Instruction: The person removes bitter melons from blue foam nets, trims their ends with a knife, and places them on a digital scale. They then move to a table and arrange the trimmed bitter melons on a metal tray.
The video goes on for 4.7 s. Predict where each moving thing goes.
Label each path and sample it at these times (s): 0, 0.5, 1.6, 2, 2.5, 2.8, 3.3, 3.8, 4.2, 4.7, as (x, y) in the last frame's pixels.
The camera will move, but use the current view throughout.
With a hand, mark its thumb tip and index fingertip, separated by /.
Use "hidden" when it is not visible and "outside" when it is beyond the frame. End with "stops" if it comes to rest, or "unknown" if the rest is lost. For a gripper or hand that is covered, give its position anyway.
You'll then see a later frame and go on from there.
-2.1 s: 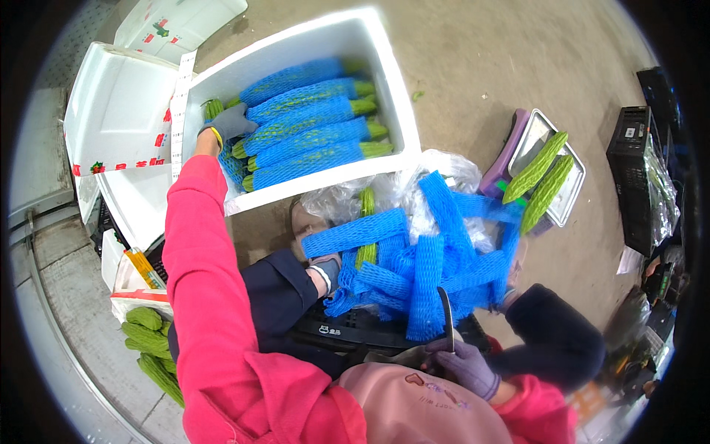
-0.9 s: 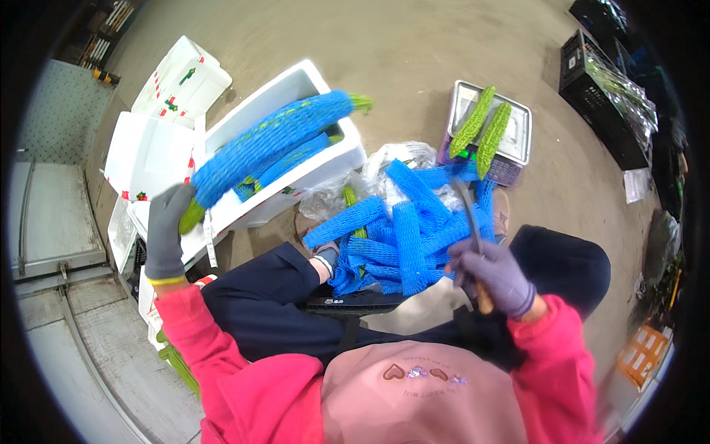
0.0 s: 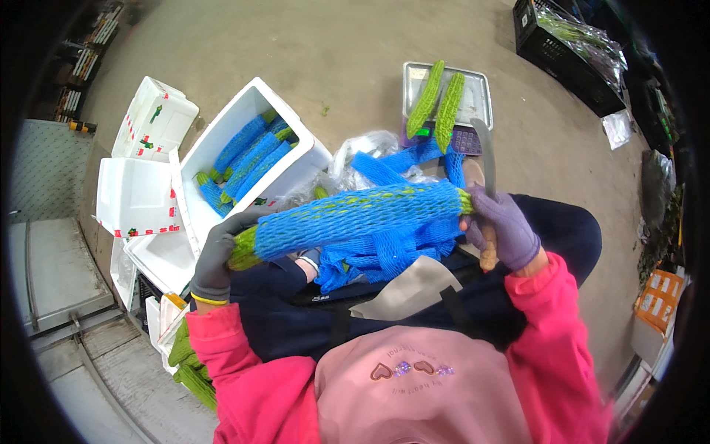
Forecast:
curved knife with wooden handle: (488, 191) (462, 213) (474, 180) (470, 185) (463, 180) (464, 182) (472, 183) (508, 168) (586, 170) (514, 180)
long bitter melon: (355, 216) (299, 207) (371, 247) (402, 267) (414, 262) (414, 261) (420, 258) (448, 233) (502, 193) (437, 248)
blue foam net sleeve: (357, 216) (323, 207) (376, 266) (414, 288) (424, 291) (422, 290) (423, 283) (422, 285) (371, 277) (378, 259)
left hand: (230, 241)/(257, 221) (138, 232)/(221, 156) (357, 178)/(390, 208) (402, 208)/(421, 235) (406, 218)/(426, 242) (405, 226)/(411, 240) (377, 222)/(388, 223) (407, 270)/(382, 277) (359, 277)/(350, 274) (400, 236)/(408, 230)
right hand: (478, 189)/(460, 204) (452, 208)/(436, 232) (453, 176)/(441, 179) (449, 179)/(439, 177) (449, 176)/(427, 178) (448, 176)/(426, 178) (457, 175)/(435, 182) (492, 162)/(471, 163) (578, 158)/(558, 141) (508, 166)/(478, 166)

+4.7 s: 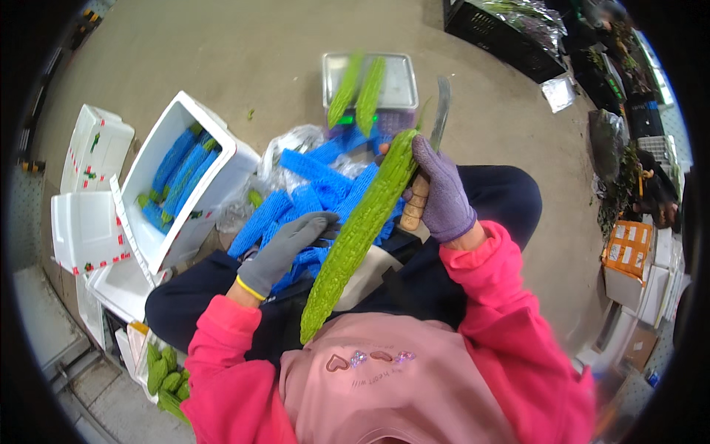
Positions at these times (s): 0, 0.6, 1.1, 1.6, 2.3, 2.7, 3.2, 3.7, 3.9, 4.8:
curved knife with wooden handle: (432, 152) (417, 160) (377, 195) (376, 199) (396, 192) (393, 175) (389, 180) (450, 146) stops
long bitter melon: (358, 233) (319, 255) (320, 264) (322, 264) (293, 249) (308, 259) (322, 262) (353, 220) (357, 216) (355, 213)
blue foam net sleeve: (297, 253) (269, 241) stops
left hand: (324, 227)/(335, 220) (341, 258)/(335, 254) (340, 269)/(335, 263) (340, 271)/(337, 265) (304, 265)/(313, 255) (319, 268)/(325, 259) (337, 261)/(339, 257) (322, 256)/(334, 261) (326, 264)/(330, 263) (320, 249)/(327, 258)
right hand: (422, 138)/(392, 144) (394, 161)/(383, 162) (380, 201)/(383, 200) (380, 207)/(385, 206) (390, 194)/(391, 197) (370, 180)/(364, 180) (364, 189)/(356, 192) (438, 136)/(413, 137) (442, 135)/(419, 134) (438, 136)/(417, 139)

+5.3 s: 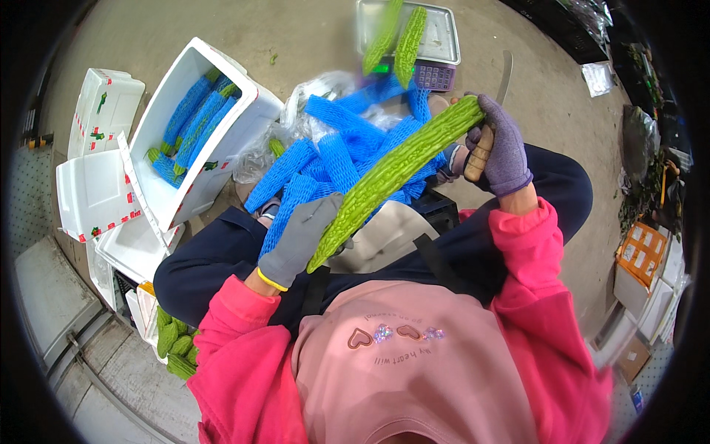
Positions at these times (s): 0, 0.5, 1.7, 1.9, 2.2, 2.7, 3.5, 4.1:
curved knife with wooden handle: (496, 113) (492, 113) (476, 117) (472, 120) (465, 121) (465, 119) (442, 129) (437, 137)
long bitter melon: (392, 174) (391, 180) (395, 193) (392, 201) (389, 206) (391, 200) (380, 212) (376, 217)
left hand: (338, 199)/(354, 210) (347, 210)/(362, 218) (363, 222)/(372, 236) (366, 222)/(371, 245) (366, 225)/(373, 245) (367, 225)/(375, 239) (370, 213)/(379, 234) (375, 201)/(386, 218)
right hand: (487, 99)/(463, 99) (483, 101)/(461, 105) (466, 104)/(453, 119) (461, 106)/(449, 122) (455, 108)/(444, 123) (454, 109)/(441, 117) (428, 126)/(418, 134) (425, 136)/(411, 142)

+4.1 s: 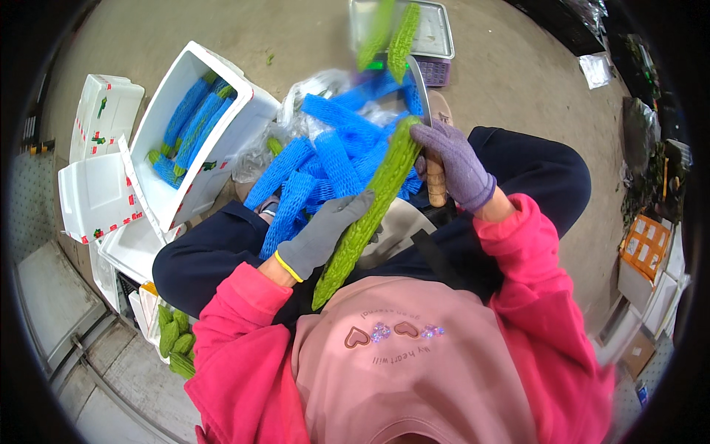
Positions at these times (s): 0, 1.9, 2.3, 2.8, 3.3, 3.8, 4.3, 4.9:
curved knife with wooden handle: (428, 129) (452, 120) (452, 119) (454, 121) (451, 121) (449, 123) (445, 124) (442, 126)
long bitter melon: (369, 211) (391, 191) (395, 189) (392, 182) (389, 186) (392, 188) (389, 190) (384, 192)
left hand: (369, 195)/(382, 212) (356, 195)/(389, 228) (363, 200)/(391, 228) (375, 210)/(378, 227) (369, 206)/(375, 241) (371, 212)/(380, 236) (367, 208)/(377, 239) (362, 208)/(380, 222)
right hand: (415, 128)/(403, 134) (448, 104)/(422, 116) (449, 105)/(426, 110) (443, 107)/(430, 122) (445, 103)/(426, 118) (442, 106)/(429, 124) (432, 112)/(425, 127) (426, 117)/(418, 128)

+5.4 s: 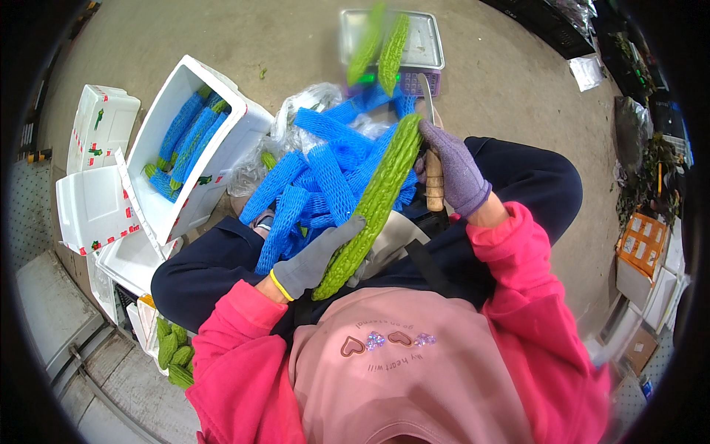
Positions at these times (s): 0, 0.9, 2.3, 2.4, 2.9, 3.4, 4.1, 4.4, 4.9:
long bitter melon: (375, 206) (376, 204) (377, 207) (375, 207) (378, 207) (377, 209) (374, 207) (370, 208) (347, 206)
left hand: (356, 219)/(373, 236) (359, 220)/(363, 254) (355, 230)/(354, 258) (356, 231)/(355, 257) (362, 230)/(362, 259) (360, 230)/(363, 260) (355, 222)/(361, 262) (350, 217)/(366, 251) (328, 200)/(358, 225)
right hand: (425, 123)/(412, 138) (424, 122)/(413, 141) (431, 125)/(415, 139) (428, 125)/(416, 143) (427, 120)/(406, 137) (425, 121)/(406, 135) (423, 121)/(413, 138) (413, 127)/(406, 135) (414, 134)/(406, 126)

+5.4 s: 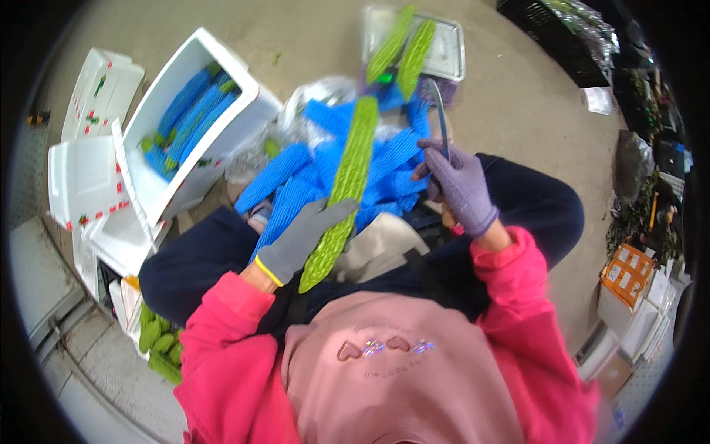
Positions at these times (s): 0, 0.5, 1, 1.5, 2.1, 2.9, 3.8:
curved knife with wooden handle: (446, 151) (486, 158) (523, 168) (510, 170) (496, 163) (458, 162) (476, 171)
long bitter melon: (346, 194) (430, 92) (441, 64) stops
slender bitter melon: (390, 44) (390, 44) (390, 44) (395, 38) (374, 42) (311, 47) (392, 47)
left hand: (349, 199)/(357, 215) (438, 112)/(425, 102) (448, 83)/(425, 67) (406, 64)/(386, 48) (364, 66)/(368, 84) (310, 85)/(325, 101) (386, 71)/(385, 85)
right hand: (430, 150)/(417, 145) (470, 156)/(455, 146) (502, 172)/(483, 159) (489, 176)/(471, 163) (474, 170)/(457, 158) (440, 164)/(425, 155) (458, 174)/(441, 165)

